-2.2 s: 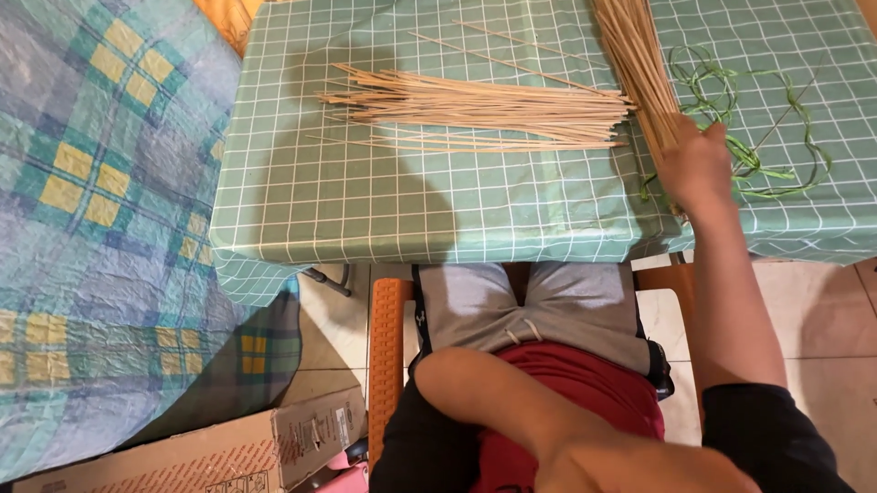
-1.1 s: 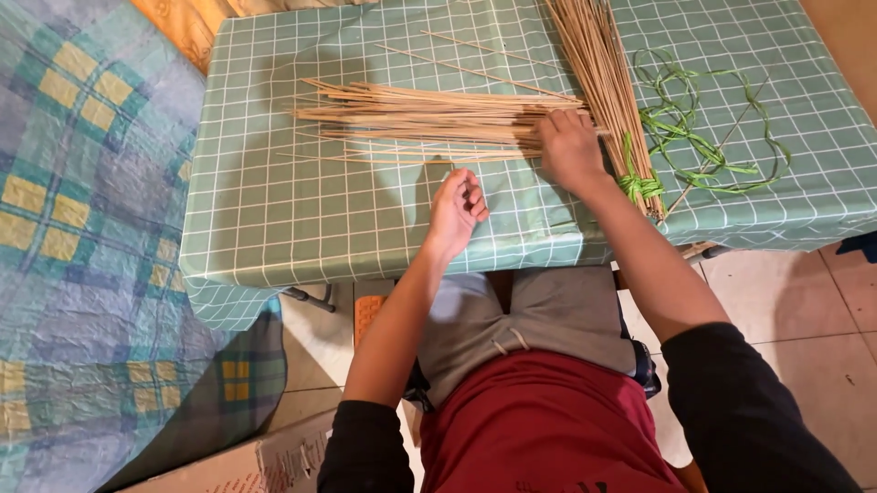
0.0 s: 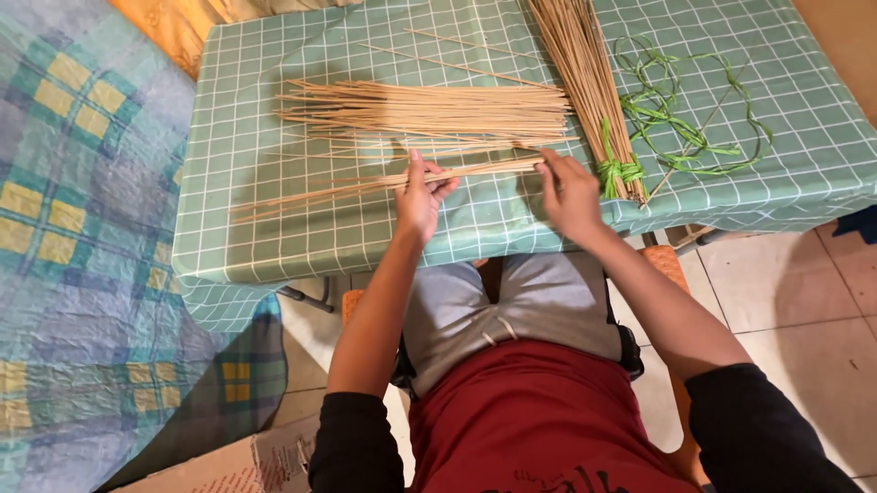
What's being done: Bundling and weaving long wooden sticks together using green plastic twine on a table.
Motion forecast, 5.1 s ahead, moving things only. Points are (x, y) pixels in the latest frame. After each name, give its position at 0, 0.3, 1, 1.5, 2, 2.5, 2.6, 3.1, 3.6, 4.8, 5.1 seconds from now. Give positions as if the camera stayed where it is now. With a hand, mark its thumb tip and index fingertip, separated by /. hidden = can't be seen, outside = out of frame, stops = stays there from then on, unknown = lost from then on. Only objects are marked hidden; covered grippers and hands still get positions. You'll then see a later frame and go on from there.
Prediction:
small bundle of wooden sticks: (393, 183) (373, 188) (374, 184) (379, 182) (376, 184) (383, 187) (383, 187) (378, 186) stops
few thin wooden sticks: hidden hidden (435, 138) (441, 124) (390, 182) hidden hidden hidden hidden hidden hidden
left hand: (408, 154)/(435, 173) (410, 156)/(441, 176) (418, 155)/(445, 174) (428, 152)/(455, 159) (428, 156)/(450, 174) (429, 154)/(452, 168) (428, 153)/(449, 168) stops
right hand: (537, 167)/(536, 156) (519, 177)/(516, 176) (554, 159)/(554, 152) (568, 149)/(565, 150) (533, 175)/(528, 175) (546, 157)/(545, 149) (544, 159)/(542, 151) (544, 176)/(535, 153) (548, 168)/(546, 167) (547, 175)/(537, 141) (536, 177)/(533, 152)

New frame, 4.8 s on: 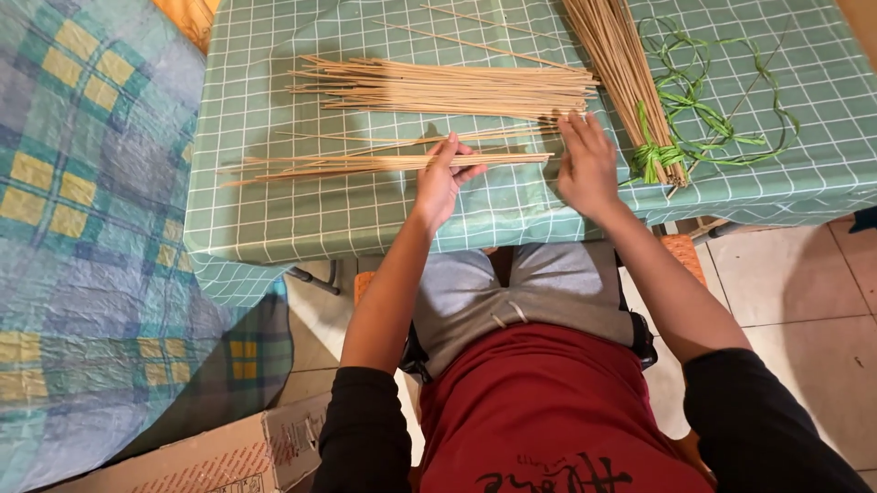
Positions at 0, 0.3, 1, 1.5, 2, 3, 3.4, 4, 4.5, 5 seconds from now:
small bundle of wooden sticks: (395, 163) (394, 162) (392, 161) (397, 165) (389, 163) (401, 165) (398, 160) (445, 63) (449, 68) (477, 76)
left hand: (450, 134)/(463, 152) (450, 136)/(463, 154) (457, 134)/(469, 128) (449, 136)/(464, 148) (452, 135)/(466, 154) (450, 136)/(467, 153) (454, 132)/(470, 156) (506, 153)/(522, 157) (473, 140)/(487, 147) (469, 138)/(504, 156)
right hand: (568, 160)/(560, 124) (555, 162)/(554, 136) (554, 148)/(550, 150) (572, 141)/(564, 127) (588, 146)/(582, 101) (570, 137)/(559, 132) (566, 166)/(552, 143) (517, 173)/(507, 196) (555, 136)/(547, 134) (556, 144)/(555, 147)

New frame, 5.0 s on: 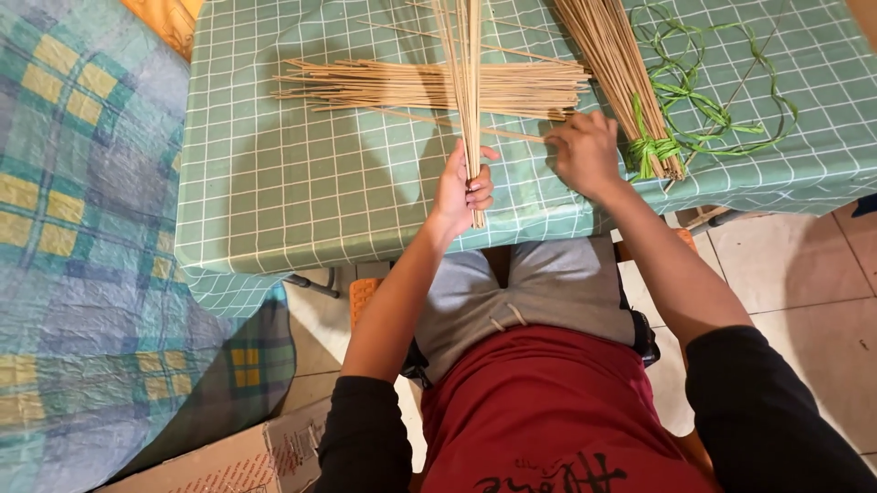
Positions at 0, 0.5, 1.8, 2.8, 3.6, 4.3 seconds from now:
small bundle of wooden sticks: (465, 75) (452, 69) (446, 74) (445, 72) (464, 72) (469, 87)
left hand: (459, 139)/(495, 156) (454, 142)/(486, 163) (481, 148)/(485, 165) (454, 143)/(482, 164) (485, 152)/(489, 165) (478, 151)/(481, 170)
right hand: (549, 140)/(548, 143) (593, 121)/(586, 109) (491, 184)/(487, 184) (576, 167)/(561, 146) (488, 203)/(487, 170) (559, 146)/(542, 107)

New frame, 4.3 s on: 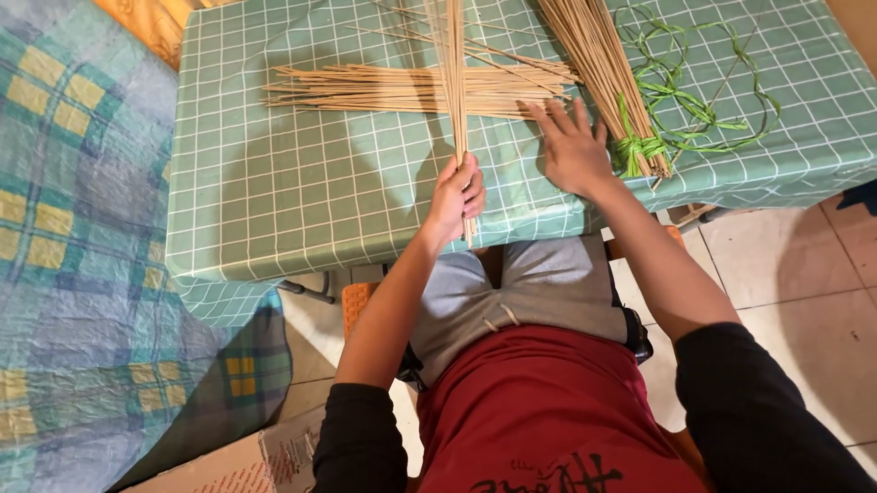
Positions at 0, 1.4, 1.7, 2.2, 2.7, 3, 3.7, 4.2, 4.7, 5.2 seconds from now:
small bundle of wooden sticks: (455, 89) (456, 77) (457, 82) (429, 85) (439, 84) (440, 85) (419, 76) (422, 79) (435, 84) (452, 85)
few thin wooden sticks: hidden (449, 124) (449, 124) (449, 124) (449, 124) (446, 127) (478, 42) (429, 79) hidden hidden
left hand: (467, 153)/(470, 172) (488, 162)/(478, 175) (483, 163)/(476, 175) (434, 148)/(463, 168) (437, 145)/(474, 164) (438, 145)/(474, 164) (436, 152)/(470, 167) (479, 158)/(471, 148) (477, 155)/(475, 176) (475, 153)/(475, 174)
right hand: (547, 146)/(529, 107) (473, 218)/(477, 217) (471, 239)/(477, 231) (469, 253)/(484, 238) (534, 148)/(533, 127) (547, 146)/(536, 141) (568, 137)/(558, 130) (491, 213)/(479, 188) (476, 238)/(487, 220) (478, 237)/(495, 210)

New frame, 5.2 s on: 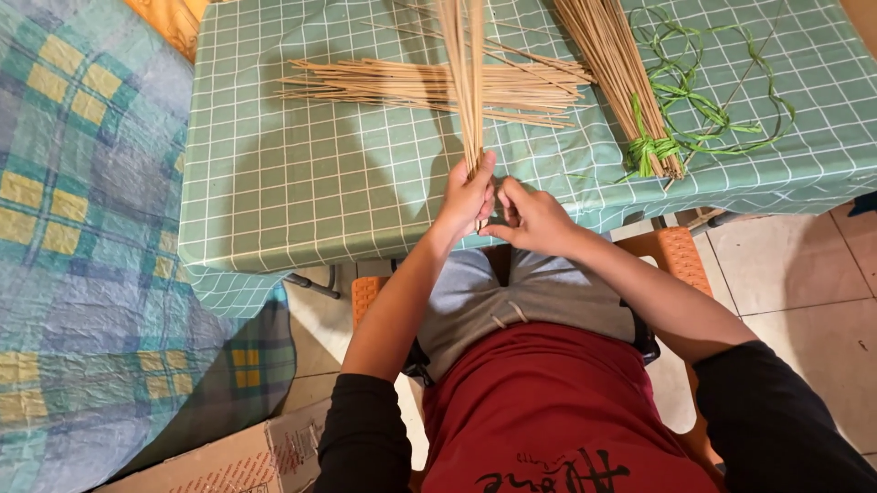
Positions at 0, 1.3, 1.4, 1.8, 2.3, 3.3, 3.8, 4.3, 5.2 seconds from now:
small bundle of wooden sticks: (467, 82) (460, 79) (457, 78) (446, 78) (448, 83) (443, 86) (453, 85) (449, 77) (441, 68)
few thin wooden sticks: hidden (469, 90) (480, 74) (516, 29) (458, 82) hidden hidden hidden hidden
left hand: (489, 150)/(488, 171) (449, 144)/(487, 166) (448, 145)/(486, 167) (444, 147)/(481, 168) (486, 149)/(484, 172) (479, 149)/(487, 163) (453, 140)/(488, 163) (447, 143)/(491, 165) (482, 154)/(490, 166)
right hand: (489, 235)/(507, 207) (583, 133)/(576, 133) (591, 124)/(586, 128) (583, 130)/(574, 136) (501, 203)/(495, 208) (496, 254)/(504, 223) (501, 184)/(510, 177) (554, 177)/(540, 147) (499, 206)/(488, 188)

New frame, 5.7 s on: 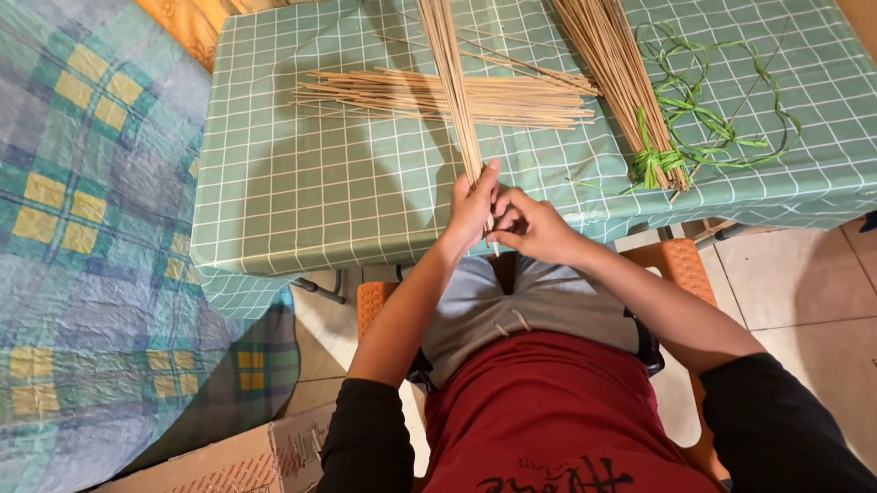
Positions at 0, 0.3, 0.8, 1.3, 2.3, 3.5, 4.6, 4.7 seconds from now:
small bundle of wooden sticks: (454, 88) (451, 90) (463, 95) (467, 99) (456, 93) (459, 89) (452, 82) (453, 83)
few thin wooden sticks: hidden hidden hidden hidden hidden hidden (491, 71) (464, 86)
left hand: (494, 158)/(493, 193) (481, 157)/(488, 186) (446, 151)/(485, 182) (450, 151)/(487, 182) (501, 161)/(492, 182) (469, 149)/(485, 178) (484, 158)/(489, 179) (493, 159)/(490, 179)
right hand: (488, 237)/(494, 213) (492, 246)/(508, 230) (549, 161)/(551, 131) (552, 159)/(556, 156) (493, 225)/(493, 214) (564, 153)/(564, 149) (524, 194)/(517, 187) (507, 213)/(498, 202)

